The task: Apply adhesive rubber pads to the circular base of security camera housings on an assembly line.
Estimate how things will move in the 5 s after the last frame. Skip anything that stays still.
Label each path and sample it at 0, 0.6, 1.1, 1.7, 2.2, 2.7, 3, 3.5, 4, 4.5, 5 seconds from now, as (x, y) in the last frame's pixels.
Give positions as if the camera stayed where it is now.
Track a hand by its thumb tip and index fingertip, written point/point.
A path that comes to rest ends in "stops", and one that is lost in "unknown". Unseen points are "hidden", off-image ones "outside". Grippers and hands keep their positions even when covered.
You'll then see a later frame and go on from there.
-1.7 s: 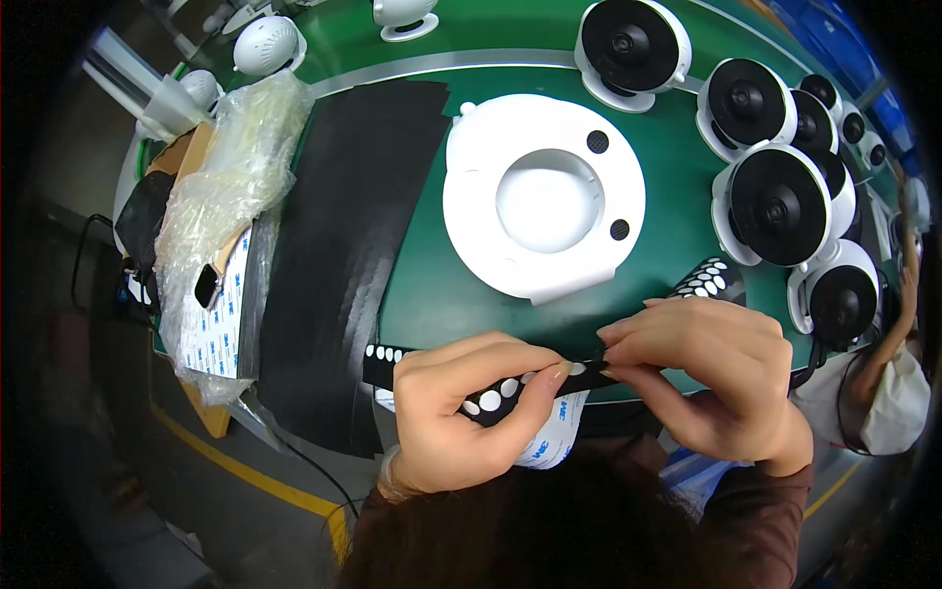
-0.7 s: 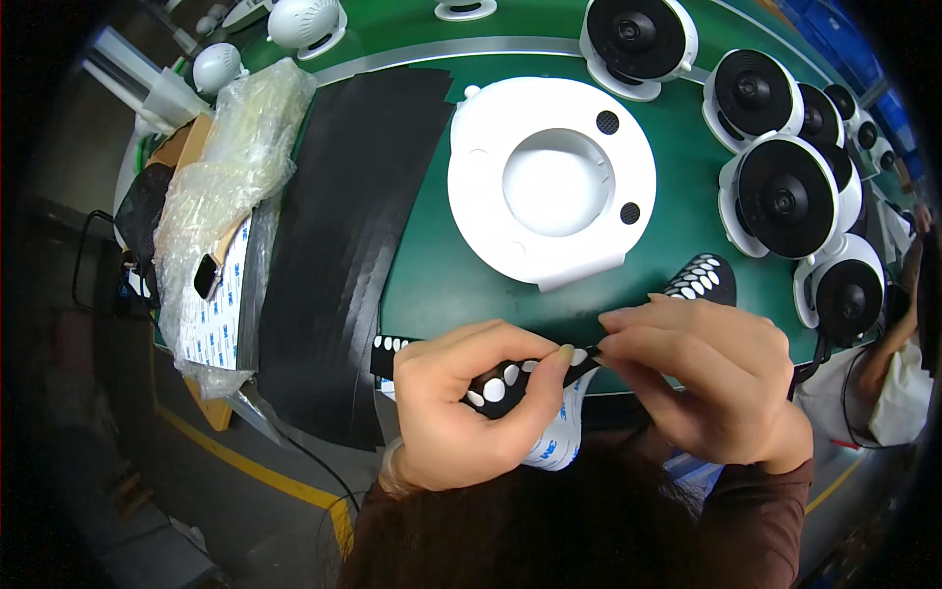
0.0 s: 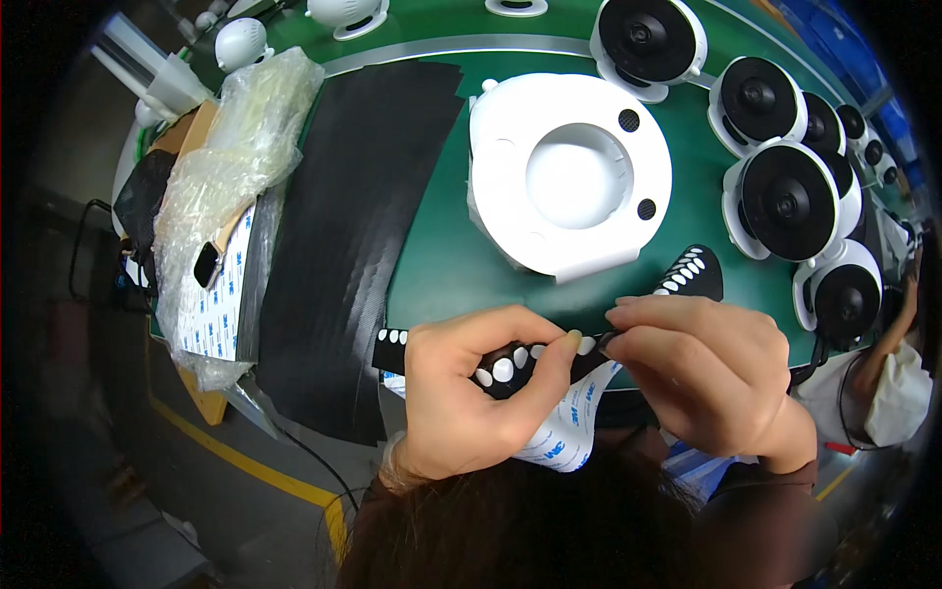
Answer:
black rubber pad sheet with 3M backing: (567, 365) (549, 347) (550, 351) (555, 379) (583, 392) (585, 382) (580, 378) (585, 372) (570, 355) (582, 334) (573, 339)
round black rubber pad: (606, 342) (569, 259) (560, 251) (560, 281) stops
round black rubber pad: hidden hidden hidden hidden hidden hidden hidden (616, 355) (550, 165) (540, 179) (533, 180)
left hand: (563, 348)/(553, 348) (555, 329)/(558, 315) (575, 325)/(573, 310) (549, 363)/(548, 353) (553, 385)/(562, 373) (561, 372)/(568, 370) (570, 356)/(571, 354) (577, 358)/(576, 359) (552, 360)/(553, 345) (573, 346)/(567, 338) (556, 349)/(568, 328)
right hand: (636, 365)/(632, 334) (614, 257)/(610, 242) (585, 240)/(582, 233) (634, 290)/(620, 252) (625, 376)/(629, 357) (634, 372)/(639, 352) (634, 358)/(638, 341) (639, 358)/(640, 336) (566, 145)/(577, 132) (527, 153)/(532, 144) (498, 161)/(500, 99)

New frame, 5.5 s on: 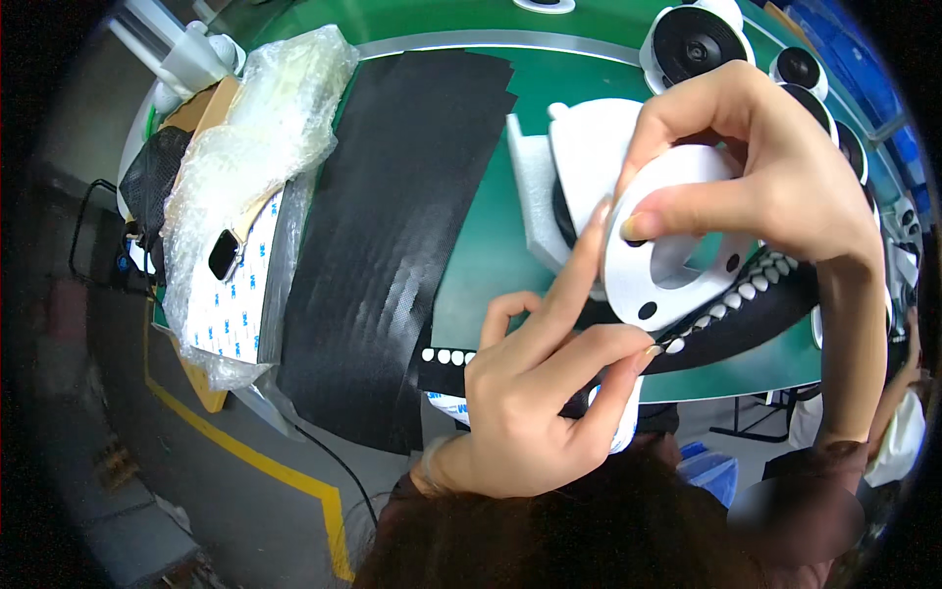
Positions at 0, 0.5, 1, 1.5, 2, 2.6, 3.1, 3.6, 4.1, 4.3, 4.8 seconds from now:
white camera housing with ring base: (655, 211) (672, 201) (678, 208) (704, 213) (737, 220) outside outside stops
white camera housing with ring base: (224, 53) (224, 53) (224, 53) (224, 53) (224, 53) (224, 53) (224, 53) (224, 53) (224, 53) (224, 53) outside
black rubber pad sheet with 3M backing: (648, 358) (644, 347) (625, 344) (630, 355) (630, 360) (615, 359) (617, 362) (628, 388) (620, 319) stops
white foam holder: (536, 206) (536, 206) (536, 206) (536, 206) (536, 206) (536, 206) (536, 206) (642, 183) (615, 129) (593, 114) (597, 153)
smartwatch with beige strap: (224, 255) (224, 255) (224, 255) (224, 255) (224, 255) (224, 255) (224, 255) (224, 255) (224, 255) (238, 247) (254, 260)
round black rubber pad: (634, 236) (623, 225) (613, 216) (613, 216) (613, 216) hidden hidden hidden hidden hidden hidden
left hand: (618, 354)/(633, 340) (638, 339)/(642, 328) (638, 338)/(651, 324) (637, 336)/(656, 323) (623, 337)/(636, 326) (593, 355)/(597, 346) (602, 347)/(604, 340) (687, 389)/(682, 379) (295, 276)/(257, 253) (260, 252)/(234, 235) (283, 262)/(243, 279)
right hand: (627, 235)/(643, 195) (601, 224)/(634, 191) (720, 259)/(715, 260) (729, 244)/(709, 230) (752, 251)/(731, 217) outside (541, 21)/(529, 17) (658, 161)/(645, 136) (611, 197)/(573, 159) (582, 192)/(560, 169) (408, 7)/outside

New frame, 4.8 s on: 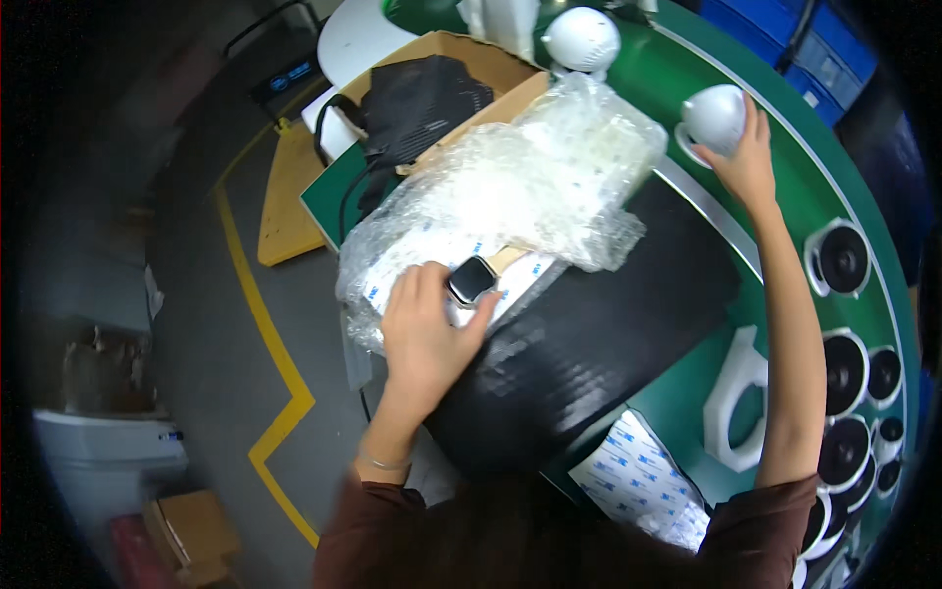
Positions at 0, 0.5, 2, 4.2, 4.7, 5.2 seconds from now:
white camera housing with ring base: (715, 122) (730, 130) (791, 460) (773, 432) stops
black rubber pad sheet with 3M backing: (640, 483) (640, 483) (640, 483) (640, 483) (640, 483) (671, 486)
left hand: (490, 295)/(449, 283) (492, 306)/(448, 306) (750, 461)/(802, 322) unknown
right hand: (700, 143)/(747, 91) (711, 140)/(761, 107) (838, 426)/(840, 410) (682, 513)/(709, 493) (679, 513)/(707, 483) (715, 523)/(741, 502)

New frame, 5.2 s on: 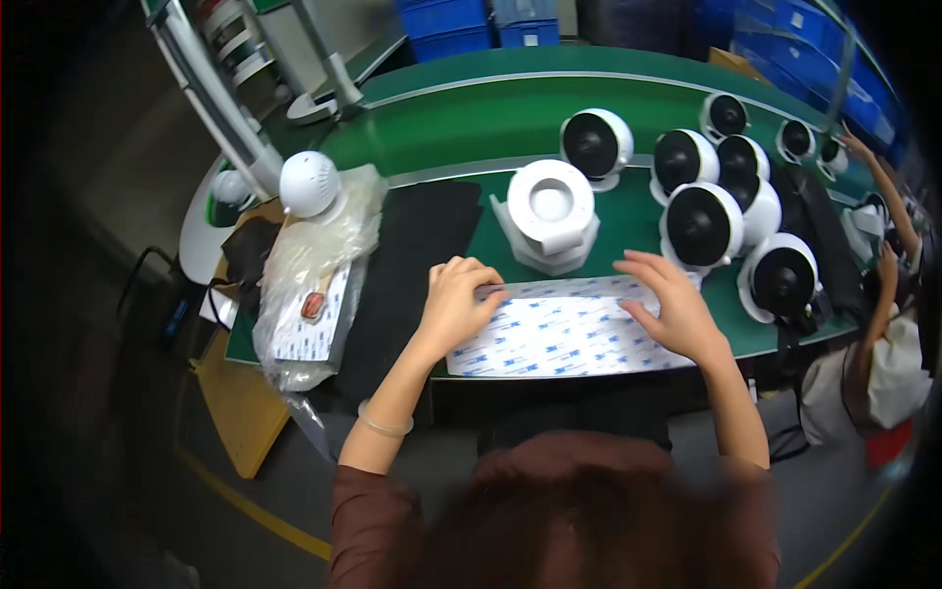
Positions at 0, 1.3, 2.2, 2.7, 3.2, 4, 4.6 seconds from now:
black rubber pad sheet with 3M backing: (567, 328) (483, 354) (519, 333) (527, 324) (530, 322) (519, 313) (514, 310)
round black rubber pad: hidden hidden hidden hidden (578, 303) (592, 222) (585, 221)
left hand: (498, 300)/(492, 294) (416, 346)/(418, 326) (546, 324)/(544, 314) (558, 320)/(558, 312) (559, 317)/(562, 312) (549, 316)/(515, 259) (546, 320)/(515, 259)
right hand: (629, 309)/(622, 275) (597, 347)/(572, 314) (589, 320)/(594, 310) (590, 320)/(589, 298) (594, 317)/(593, 300) (606, 220)/(607, 219) (600, 222)/(604, 220)

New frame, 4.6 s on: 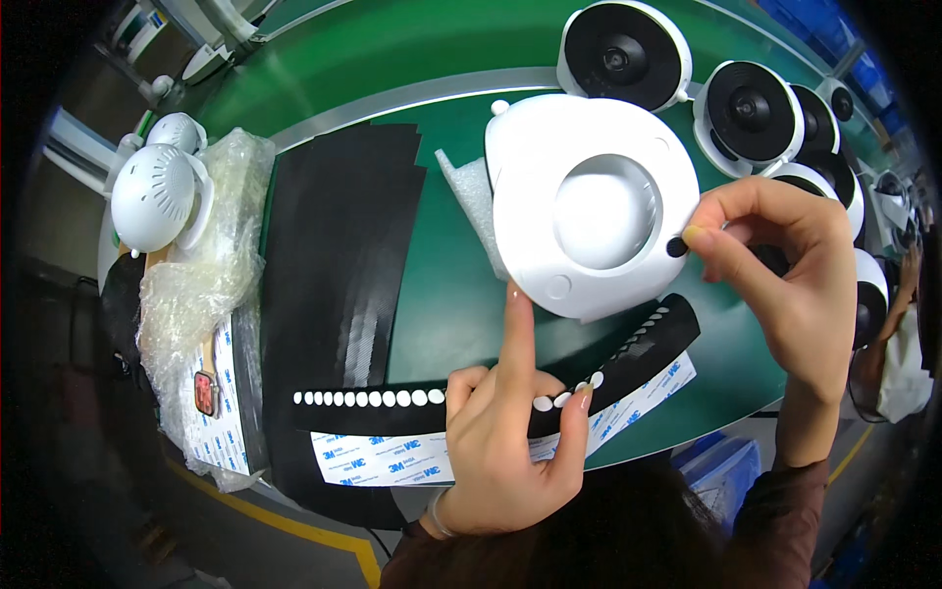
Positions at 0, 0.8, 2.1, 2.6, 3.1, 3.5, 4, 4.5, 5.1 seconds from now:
black rubber pad sheet with 3M backing: (515, 415) (519, 420) (531, 455) (491, 426) (494, 418) (493, 429) (513, 442) (524, 449) (514, 441)
round black rubber pad: hidden hidden (620, 421) (572, 287) (577, 289) (556, 296) stops
left hand: (565, 399)/(506, 299) (564, 393)/(521, 316) (583, 413)/(587, 418) (577, 373)/(541, 293) (584, 377)/(565, 296) (578, 394)/(568, 341) (580, 423)/(587, 420) (588, 420)/(600, 419) (584, 404)/(592, 411)
right hand: (693, 238)/(698, 232) (672, 226)/(673, 178) (643, 417)/(651, 408) (603, 272)/(604, 256) (609, 277)/(614, 271) (653, 258)/(632, 216) (651, 416)/(648, 402) (641, 422)/(651, 414) (644, 412)/(652, 405)

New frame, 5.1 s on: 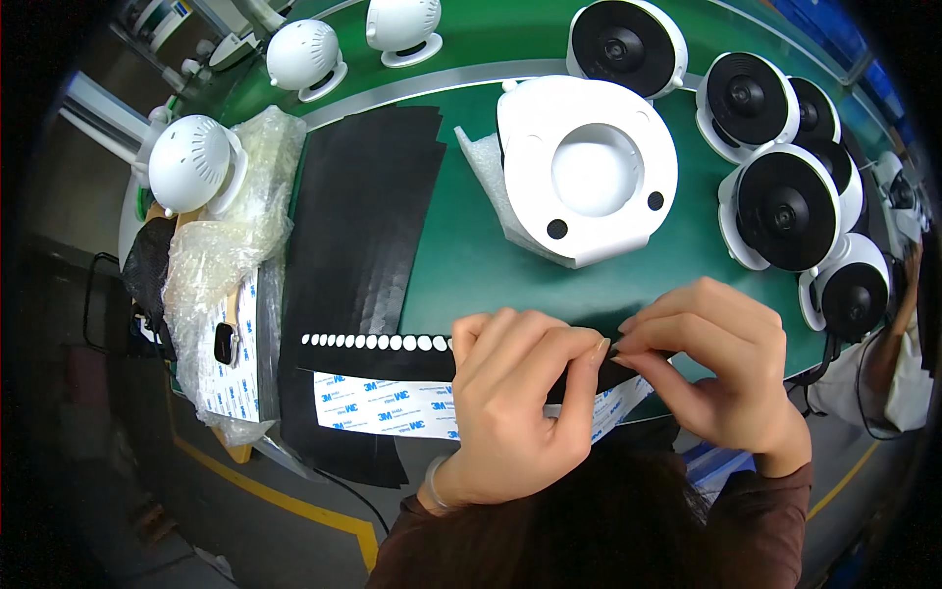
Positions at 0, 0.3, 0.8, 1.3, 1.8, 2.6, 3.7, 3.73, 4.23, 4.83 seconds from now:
black rubber pad sheet with 3M backing: (515, 375) (503, 360) (502, 358) (494, 357) (492, 361) (537, 382) (552, 397) (552, 397) (503, 364) (477, 365)
round black rubber pad: (614, 350) (716, 210) (656, 127) (644, 126) (633, 120) (641, 129) stops
round black rubber pad: hidden hidden hidden hidden hidden hidden (634, 365) (632, 362) (647, 376) (555, 148)
left hand: (582, 347)/(589, 350) (564, 322)/(513, 242) (562, 334)/(501, 224) (570, 328)/(509, 228) (554, 322)/(511, 222) (601, 371)/(606, 368) (609, 361)/(603, 370) (608, 360)/(602, 370) (566, 329)/(563, 327) (586, 336)/(541, 242)
right hand: (638, 357)/(644, 344) (725, 220)/(719, 208) (676, 121)/(672, 126) (658, 122)/(666, 123) (632, 113)/(638, 131) (652, 360)/(657, 338) (653, 367)/(665, 363) (655, 367)/(666, 361) (678, 359)/(687, 351) (574, 135)/(586, 124)

